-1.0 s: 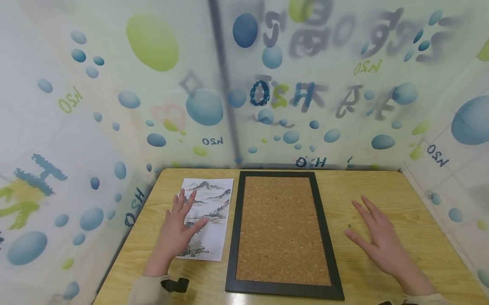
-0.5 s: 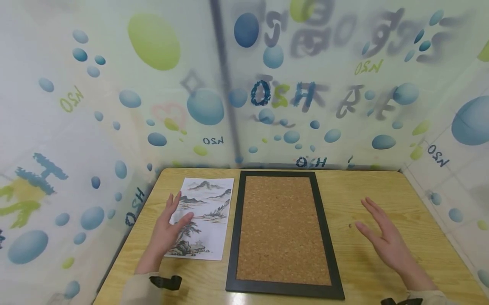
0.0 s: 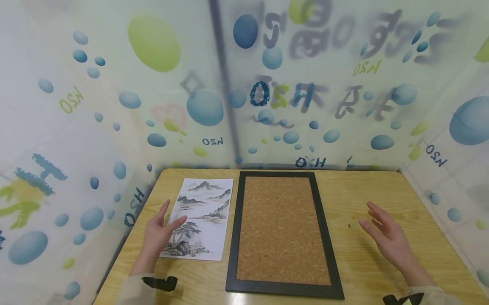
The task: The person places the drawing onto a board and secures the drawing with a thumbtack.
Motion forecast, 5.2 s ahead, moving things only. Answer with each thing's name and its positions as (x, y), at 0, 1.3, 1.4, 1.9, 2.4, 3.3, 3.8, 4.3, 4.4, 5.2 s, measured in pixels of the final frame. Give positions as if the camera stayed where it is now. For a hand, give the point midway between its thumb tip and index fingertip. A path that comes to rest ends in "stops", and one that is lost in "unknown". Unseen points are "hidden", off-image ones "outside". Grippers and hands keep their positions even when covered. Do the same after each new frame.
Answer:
ink landscape drawing on white paper: (199, 216) (197, 214) (197, 213) (197, 213) (202, 215) (200, 215) (195, 210) (194, 202) (194, 202) (211, 201)
small metal thumbtack: (349, 225) (349, 225) (349, 225) (349, 225) (351, 225) (350, 225) (349, 223) (352, 218) (353, 217) (354, 205)
left hand: (172, 208) (165, 225) (165, 225) (164, 224) (164, 223) (166, 225) (163, 221) (161, 216) (161, 215) (178, 214)
right hand: (362, 210) (346, 224) (346, 225) (345, 227) (347, 228) (346, 226) (346, 222) (349, 216) (351, 214) (352, 204)

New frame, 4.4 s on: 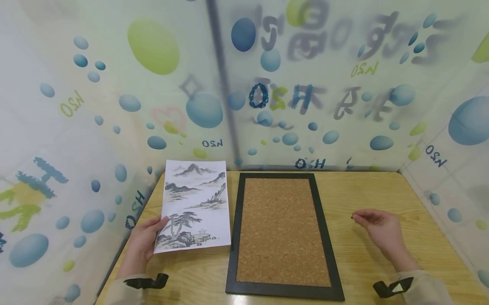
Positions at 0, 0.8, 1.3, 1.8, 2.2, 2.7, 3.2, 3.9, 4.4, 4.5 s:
ink landscape drawing on white paper: (194, 203) (210, 203) (219, 203) (227, 201) (236, 203) (245, 206) (255, 209) (270, 212) (275, 214) (275, 214)
small metal thumbtack: (352, 218) (353, 206) (350, 200) (348, 194) (343, 191) (336, 187) (325, 184) (314, 179) stops
left hand: (161, 217) (178, 216) (187, 216) (195, 214) (203, 214) (213, 216) (223, 217) (238, 219) (242, 222) (242, 222)
right hand: (350, 215) (352, 205) (348, 198) (345, 193) (340, 189) (333, 185) (323, 183) (313, 177) (308, 177) (309, 177)

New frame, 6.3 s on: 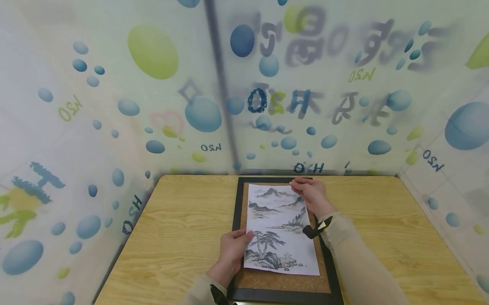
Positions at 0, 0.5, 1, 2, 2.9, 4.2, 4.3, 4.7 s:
small metal thumbtack: (290, 184) (285, 185) stops
right hand: (289, 181) (284, 183) (281, 184) stops

